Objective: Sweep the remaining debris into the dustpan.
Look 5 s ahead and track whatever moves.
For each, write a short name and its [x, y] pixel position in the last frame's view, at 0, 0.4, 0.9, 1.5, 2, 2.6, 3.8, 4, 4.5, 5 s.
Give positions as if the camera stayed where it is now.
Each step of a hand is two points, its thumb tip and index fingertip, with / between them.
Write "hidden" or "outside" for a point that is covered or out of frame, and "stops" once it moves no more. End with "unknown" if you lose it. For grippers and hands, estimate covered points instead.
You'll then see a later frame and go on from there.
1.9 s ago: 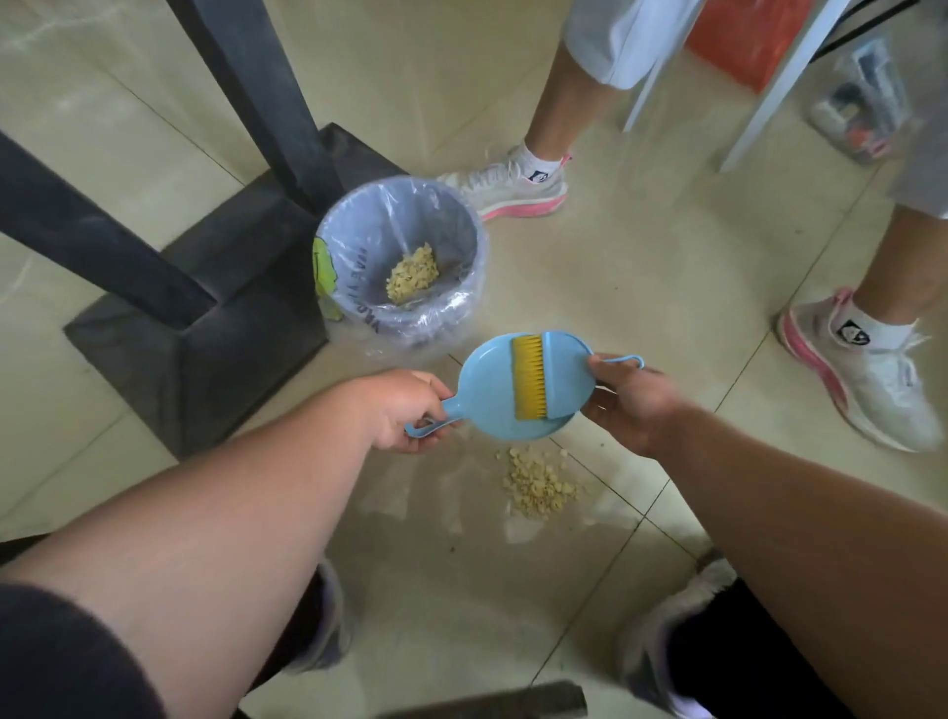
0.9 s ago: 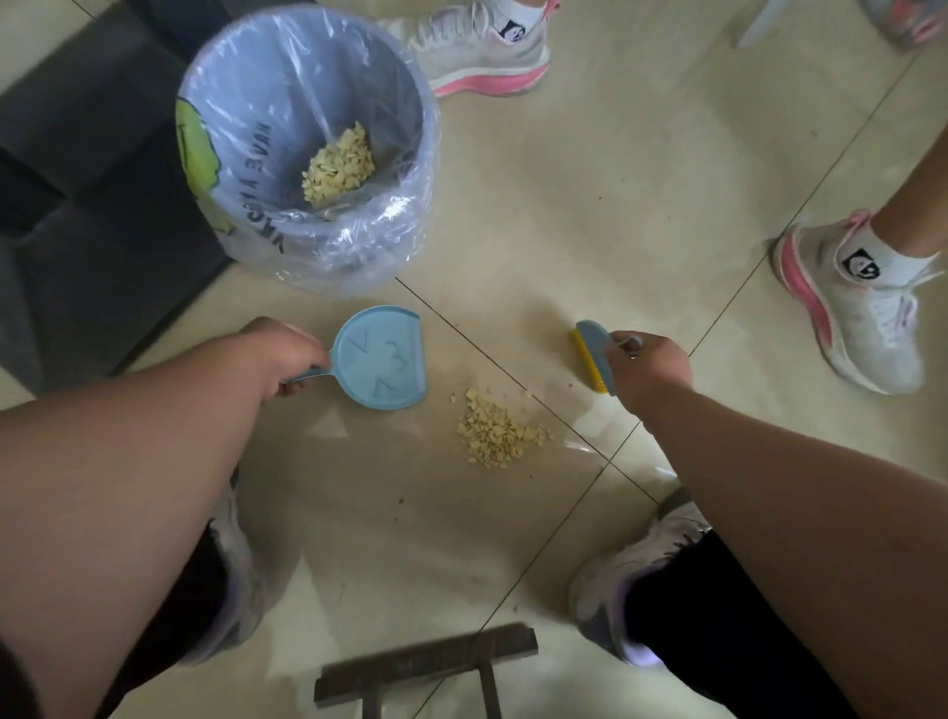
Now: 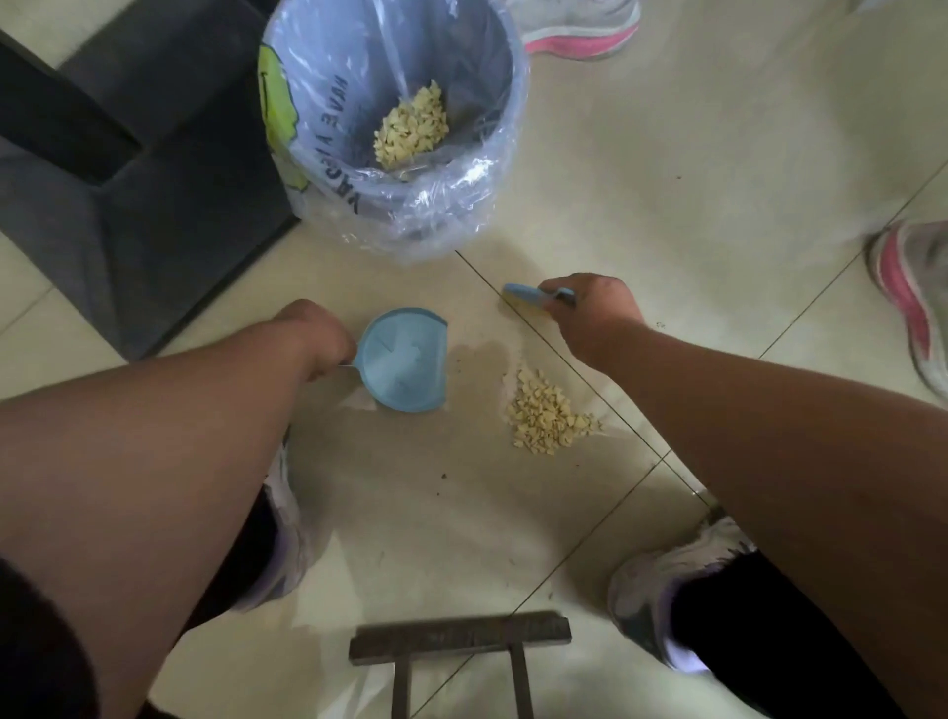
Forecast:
small blue dustpan: [401, 360] [412, 384] [377, 369] [392, 390] [445, 407] [470, 406] [443, 409] [422, 405] [415, 390] [412, 398]
blue hand brush with yellow bristles: [530, 295] [505, 374] [464, 341] [500, 349] [542, 388] [615, 395] [563, 363] [566, 351] [465, 368] [536, 350]
pile of pale yellow flakes: [547, 414] [547, 414] [547, 414] [547, 414] [547, 420] [552, 424] [476, 423] [442, 409] [433, 394] [428, 401]
left hand: [345, 352]/[344, 350] [355, 379]/[352, 383] [318, 365]/[309, 365] [330, 381]/[323, 388] [372, 409]/[380, 411] [410, 393]/[411, 401] [383, 402]/[377, 408] [360, 399]/[354, 404] [349, 397]/[347, 396] [351, 397]/[346, 395]
right hand: [547, 292]/[541, 310] [532, 365]/[520, 363] [488, 342]/[479, 348] [524, 348]/[511, 341] [568, 392]/[552, 385] [630, 415]/[634, 436] [582, 362]/[576, 373] [586, 352]/[588, 376] [480, 361]/[486, 382] [555, 355]/[553, 368]

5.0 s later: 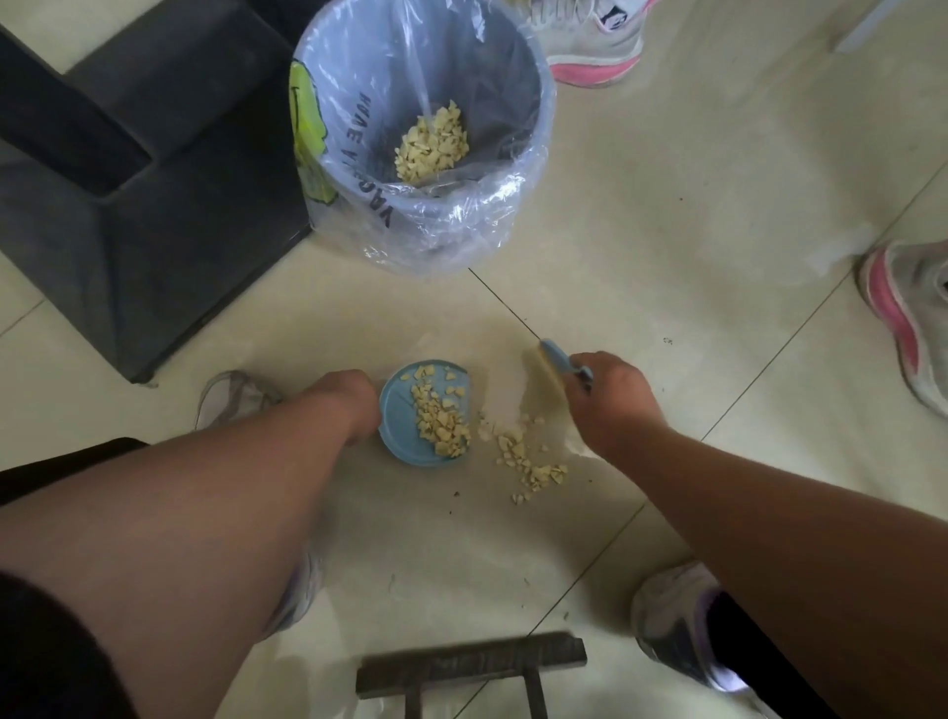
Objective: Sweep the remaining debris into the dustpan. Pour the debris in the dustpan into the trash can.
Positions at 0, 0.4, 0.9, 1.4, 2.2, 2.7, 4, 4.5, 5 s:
small blue dustpan: [425, 414] [430, 426] [449, 439] [447, 438] [512, 364] [424, 96] [358, 47] [441, 364] [433, 447]
blue hand brush with yellow bristles: [557, 365] [594, 432] [508, 421] [518, 426] [640, 359] [595, 18] [499, 22] [535, 335] [514, 443]
pile of pale yellow flakes: [440, 417] [444, 433] [466, 447] [468, 441] [547, 371] [477, 87] hidden hidden hidden
left hand: [363, 413]/[357, 411] [370, 418]/[367, 418] [394, 429]/[384, 424] [388, 426]/[384, 427] [409, 376]/[418, 397] [269, 110]/[285, 139] [209, 39]/[232, 84] [326, 374]/[323, 389] [371, 466]/[371, 467]
right hand: [576, 369]/[573, 382] [600, 454]/[604, 459] [511, 429]/[515, 437] [535, 420]/[531, 424] [674, 315]/[671, 349] outside/[670, 19] outside/[544, 26] [576, 307]/[566, 304] [543, 434]/[535, 432]

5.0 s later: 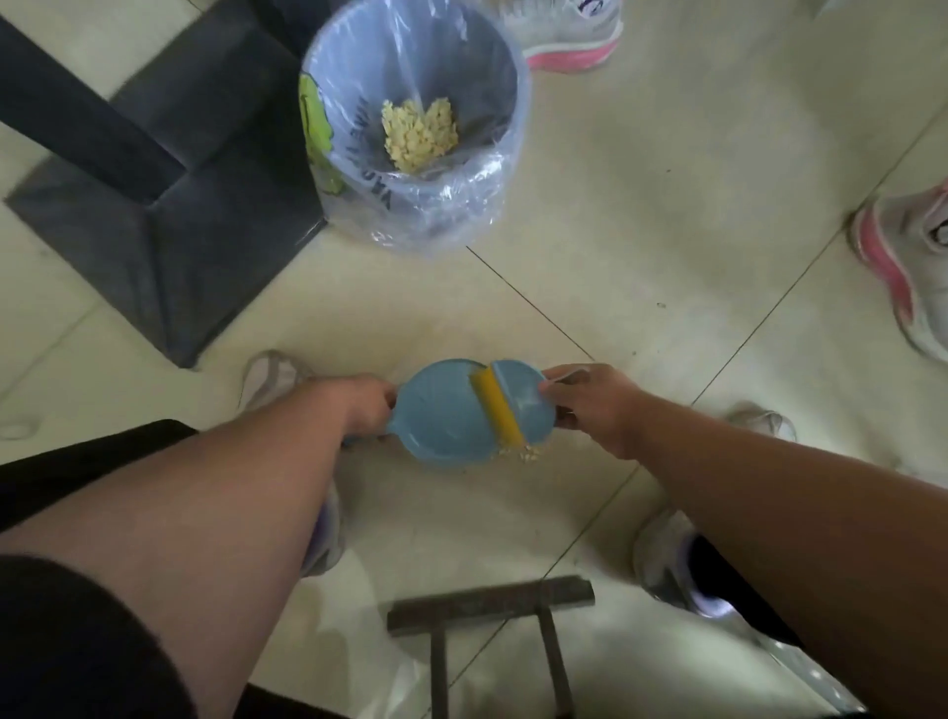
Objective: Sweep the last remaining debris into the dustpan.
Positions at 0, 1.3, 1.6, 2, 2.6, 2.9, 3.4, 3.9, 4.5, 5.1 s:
small blue dustpan: [443, 411] [402, 420] [411, 413] [450, 393] [490, 394] [491, 394] [466, 394] [456, 396] [431, 395] [430, 387]
blue hand brush with yellow bristles: [514, 402] [475, 387] [533, 371] [589, 334] [589, 375] [517, 380] [601, 347] [495, 376] [578, 344] [472, 373]
pile of pale yellow flakes: hidden hidden hidden [563, 389] [563, 389] [525, 395] [467, 403] [459, 399] [431, 406] [424, 401]
left hand: [390, 428]/[389, 430] [356, 428]/[353, 415] [360, 410]/[356, 400] [407, 389]/[395, 379] [447, 399]/[445, 388] [453, 399]/[446, 393] [421, 390]/[411, 395] [417, 402]/[413, 400] [383, 397]/[374, 396] [384, 398]/[372, 393]
right hand: [540, 392]/[532, 391] [492, 378]/[486, 381] [553, 360]/[550, 358] [617, 334]/[606, 333] [592, 396]/[593, 387] [525, 397]/[521, 392] [613, 362]/[612, 373] [497, 399]/[497, 394] [587, 362]/[586, 361] [468, 373]/[467, 375]

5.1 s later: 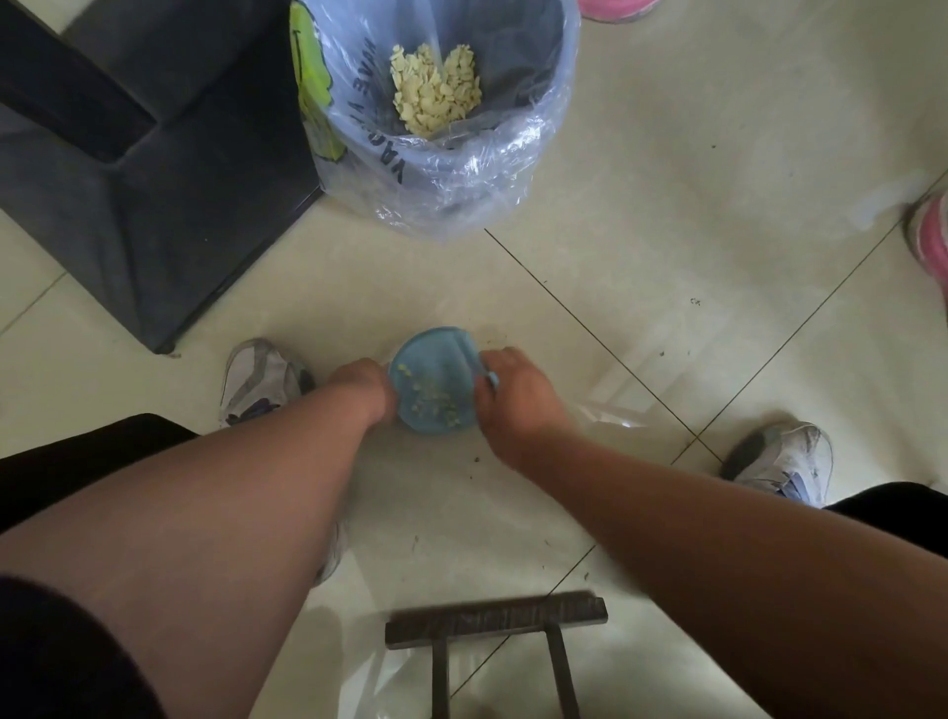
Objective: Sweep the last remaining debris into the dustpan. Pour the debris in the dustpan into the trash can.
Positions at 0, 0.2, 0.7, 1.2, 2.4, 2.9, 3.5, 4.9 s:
small blue dustpan: [436, 381] [416, 375] [419, 391] [489, 330] outside outside outside outside
blue hand brush with yellow bristles: [487, 374] [558, 301] [445, 370] [546, 313] outside outside outside outside
pile of pale yellow flakes: [430, 397] [409, 392] [415, 405] [486, 352] [416, 3] [416, 3] [416, 3] hidden
left hand: [385, 394]/[371, 385] [360, 390]/[348, 384] [370, 403]/[357, 399] [426, 349]/[417, 372] outside outside outside [578, 44]/[612, 16]
right hand: [483, 373]/[480, 374] [571, 326]/[566, 321] [454, 385]/[451, 376] [582, 291]/[562, 295] outside outside outside outside

